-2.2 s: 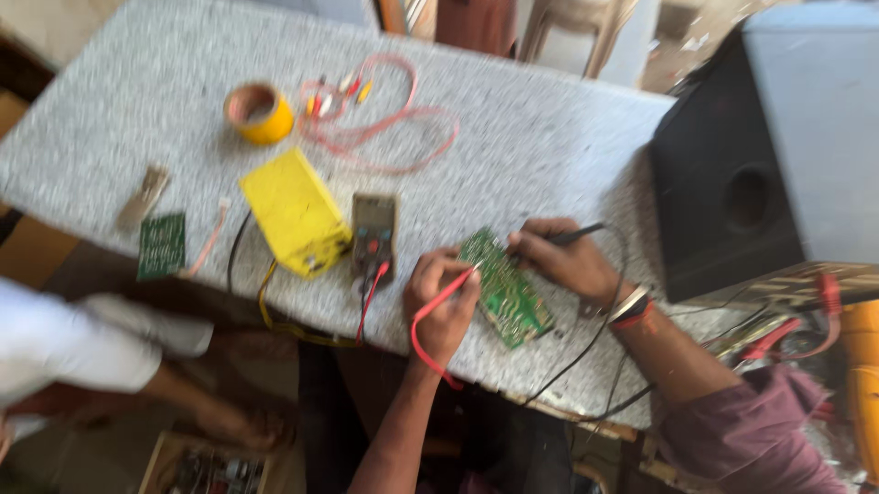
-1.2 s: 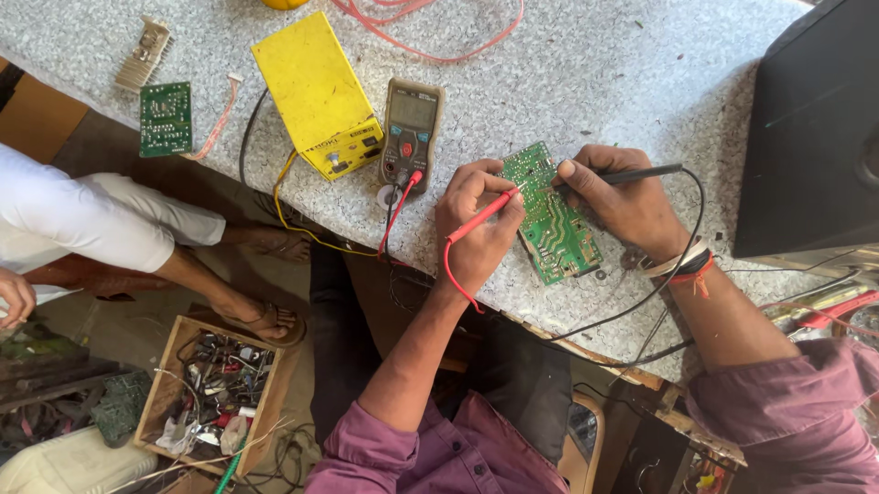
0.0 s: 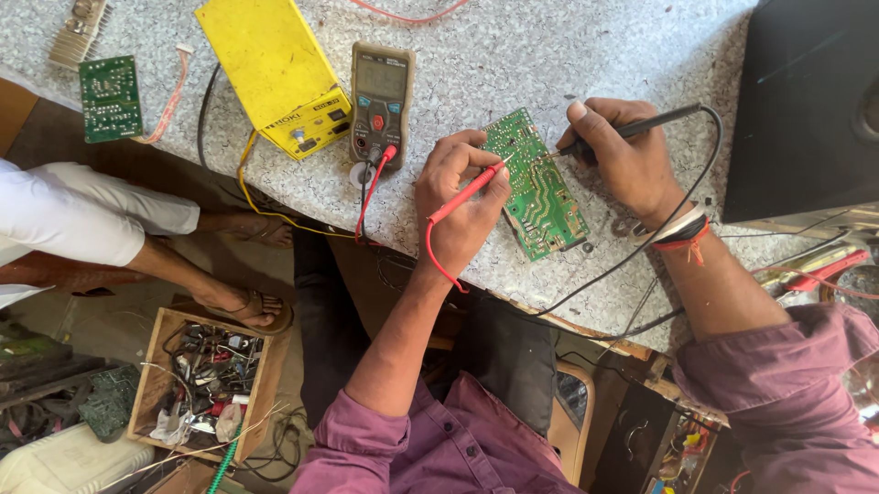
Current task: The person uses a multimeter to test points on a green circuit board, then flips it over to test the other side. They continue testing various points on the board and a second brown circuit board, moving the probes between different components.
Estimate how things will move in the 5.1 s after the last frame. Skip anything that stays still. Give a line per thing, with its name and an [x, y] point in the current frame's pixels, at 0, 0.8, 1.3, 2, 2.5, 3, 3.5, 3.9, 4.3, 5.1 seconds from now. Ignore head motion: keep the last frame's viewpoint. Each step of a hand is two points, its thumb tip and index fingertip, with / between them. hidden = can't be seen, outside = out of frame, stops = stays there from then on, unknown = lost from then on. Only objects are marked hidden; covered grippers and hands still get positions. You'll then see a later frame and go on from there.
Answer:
green and brown circuit board: [537, 185] [535, 187] [534, 189] [523, 195] [513, 197] [521, 195] [526, 190] [531, 189] [536, 179] [527, 181]
red multimeter probe: [467, 192] [468, 194] [463, 194] [454, 197] [444, 199] [447, 193] [454, 188] [462, 185] [476, 178] [480, 171]
black multimeter probe: [646, 125] [655, 115] [628, 122] [606, 127] [601, 133] [582, 145] [583, 143] [584, 151] [604, 135] [613, 140]
left hand: [506, 170]/[494, 162] [506, 174]/[495, 164] [499, 175]/[493, 164] [493, 179]/[486, 165] [485, 182]/[478, 167] [490, 175]/[482, 164] [499, 169]/[486, 161] [500, 164]/[489, 155] [512, 158]/[500, 151] [515, 155]/[502, 145]
right hand: [576, 109]/[565, 147] [591, 102]/[582, 147] [575, 108]/[571, 153] [561, 113]/[555, 154] [562, 104]/[544, 126] [534, 134]/[535, 133] [531, 136]/[534, 130] [533, 135]/[535, 128] [544, 122]/[546, 120] [552, 118]/[555, 110]

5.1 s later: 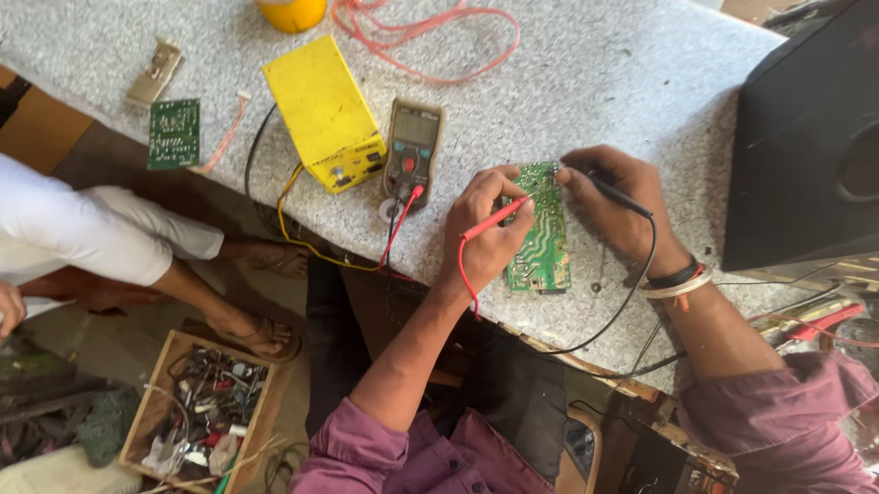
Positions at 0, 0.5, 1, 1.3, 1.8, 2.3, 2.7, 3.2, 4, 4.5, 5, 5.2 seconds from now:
green and brown circuit board: [538, 228] [540, 228] [556, 223] [557, 223] [559, 205] [550, 207] [552, 200] [556, 197] [541, 208] [535, 212] [534, 216] [539, 222]
red multimeter probe: [496, 217] [475, 219] [489, 235] [477, 226] [463, 215] [466, 220] [458, 217] [447, 216] [463, 219] [463, 219] [471, 219] [478, 223]
black multimeter probe: [618, 195] [610, 203] [611, 200] [608, 206] [632, 196] [611, 204] [626, 199] [635, 202] [614, 203] [609, 206] [629, 194] [651, 203]
left hand: [529, 204]/[517, 194] [516, 206]/[507, 196] [530, 220]/[523, 204] [520, 213]/[514, 195] [503, 201]/[502, 187] [507, 211]/[504, 194] [500, 200]/[502, 197] [490, 195]/[495, 198] [502, 201]/[499, 192] [501, 200]/[498, 193] [507, 201]/[504, 195] [515, 203]/[507, 198]
right hand: [563, 173]/[566, 166] [552, 192]/[570, 181] [559, 201]/[575, 185] [559, 203]/[571, 186] [578, 180]/[606, 159] [567, 186]/[595, 175] [577, 175]/[604, 163] [577, 178]/[612, 168] [565, 195]/[583, 172] [559, 202]/[579, 177] [595, 156]/[586, 136] [617, 159]/[577, 145]

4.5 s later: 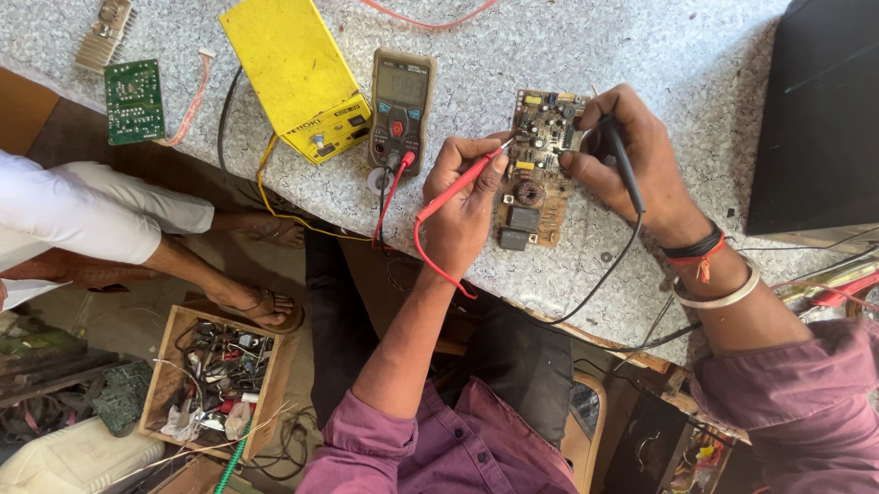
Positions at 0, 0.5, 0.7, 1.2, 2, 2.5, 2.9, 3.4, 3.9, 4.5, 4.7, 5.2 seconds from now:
green and brown circuit board: [540, 170] [539, 175] [544, 182] [545, 187] [531, 175] [519, 164] [523, 192] [536, 187] [543, 166] [550, 153] [543, 150] [538, 154]
red multimeter probe: [461, 181] [469, 181] [477, 185] [474, 184] [474, 122] [491, 101] [491, 127] [498, 112] [511, 86] [509, 69] [503, 46] [511, 47]
black multimeter probe: [622, 161] [646, 147] [670, 156] [652, 124] [590, 130] [573, 109] [566, 142] [574, 129] [580, 113] [592, 95] [593, 97] [580, 101]
left hand: [502, 159]/[499, 150] [509, 160]/[505, 153] [517, 162]/[509, 156] [518, 167]/[510, 160] [510, 110]/[513, 92] [526, 103]/[527, 87] [519, 130]/[520, 110] [530, 115]/[530, 97] [539, 91]/[536, 77] [547, 70]/[545, 64] [563, 46]/[564, 53] [555, 47]/[546, 41]
right hand: [566, 159]/[589, 129] [608, 105]/[598, 80] [633, 107]/[587, 92] [593, 119]/[604, 109] [554, 136]/[565, 89] [540, 125]/[554, 85] [533, 145]/[542, 111] [544, 133]/[548, 98] [550, 125]/[555, 87] [551, 92]/[559, 72] [553, 98]/[561, 73] [549, 107]/[549, 71]

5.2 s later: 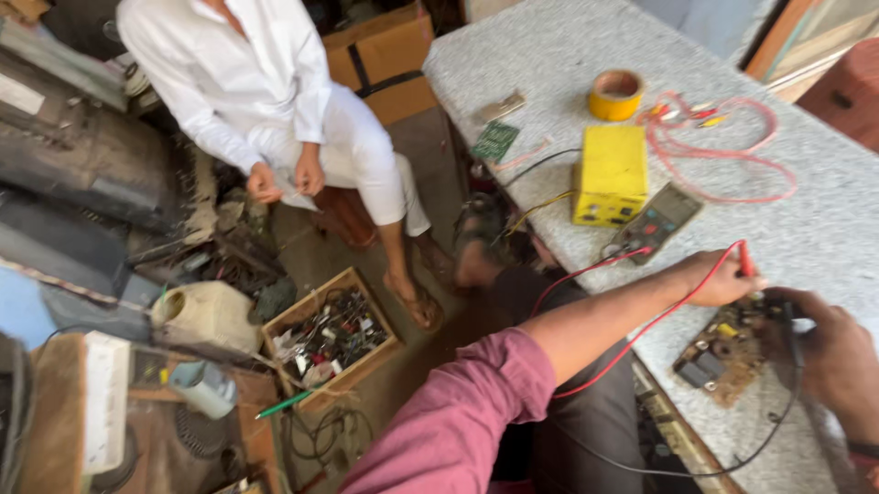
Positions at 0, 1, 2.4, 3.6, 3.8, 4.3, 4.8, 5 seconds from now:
green and brown circuit board: [728, 349] [725, 367] stops
red multimeter probe: [747, 261] [682, 275] [698, 298] [697, 298] [706, 288] [721, 290] [743, 279] [763, 276]
black multimeter probe: [793, 333] [759, 347] outside [856, 366] [795, 323] [834, 337] outside outside
left hand: [791, 279]/[782, 274] [722, 290]/[725, 290] [738, 313]/[736, 304] [732, 309]/[733, 299] [743, 309]/[739, 302] [753, 310]/[744, 300] [780, 310]/[761, 302] [782, 312]/[757, 310]
right hand: [758, 321]/[773, 296] [754, 334]/[755, 308] [855, 336]/[808, 352] [821, 343]/[807, 346] [794, 327]/[786, 318] [848, 355]/[844, 335] [871, 349]/outside [874, 333]/outside

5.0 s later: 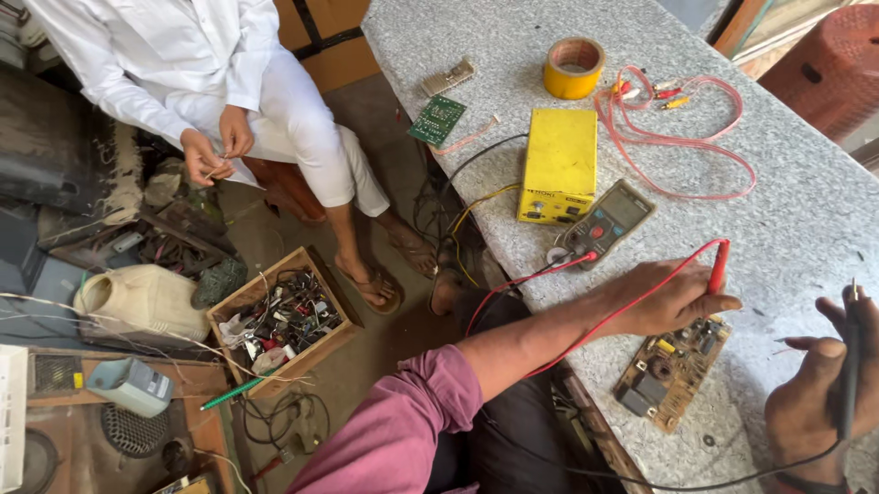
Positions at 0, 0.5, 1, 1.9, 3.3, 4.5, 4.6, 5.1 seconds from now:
red multimeter probe: [718, 269] [711, 265] [704, 276] [688, 249] [696, 278] [696, 282] stops
black multimeter probe: [852, 364] hidden hidden [769, 351] [803, 365] [790, 365] stops
left hand: [734, 309]/[709, 303] [731, 303]/[701, 293] [729, 299]/[734, 274] [708, 274]/[706, 273] [713, 302]/[708, 301] [716, 312]/[711, 302] stops

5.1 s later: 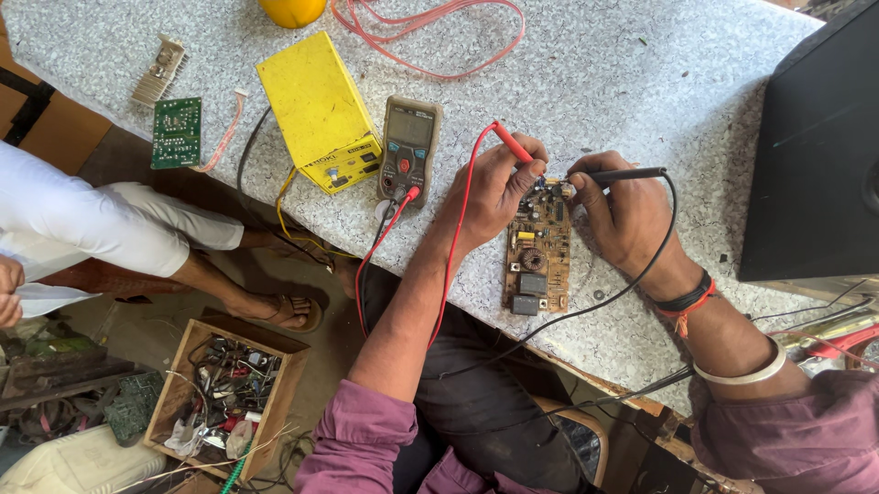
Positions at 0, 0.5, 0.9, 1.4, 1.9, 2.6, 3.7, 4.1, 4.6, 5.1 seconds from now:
red multimeter probe: [516, 147] [523, 150] [526, 152] [511, 158] [502, 156] [502, 156] [493, 185] [480, 190] [480, 195] [478, 197]
black multimeter probe: [622, 174] [624, 173] [621, 174] [600, 178] [590, 179] [590, 179] [595, 198] [580, 212] [571, 214] [570, 213]
left hand: [543, 164]/[538, 156] [547, 166]/[541, 155] [547, 168]/[539, 158] [537, 173]/[533, 164] [535, 168]/[528, 163] [536, 167]/[528, 163] [534, 189]/[534, 168] [522, 196]/[521, 170] stops
right hand: [576, 175]/[578, 172] [578, 174]/[580, 171] [576, 177]/[578, 171] [568, 182]/[570, 172] [563, 183]/[568, 171] [563, 182]/[568, 171] [567, 184]/[570, 148] [548, 194]/[548, 169] [541, 200]/[541, 173] [542, 203]/[541, 174]

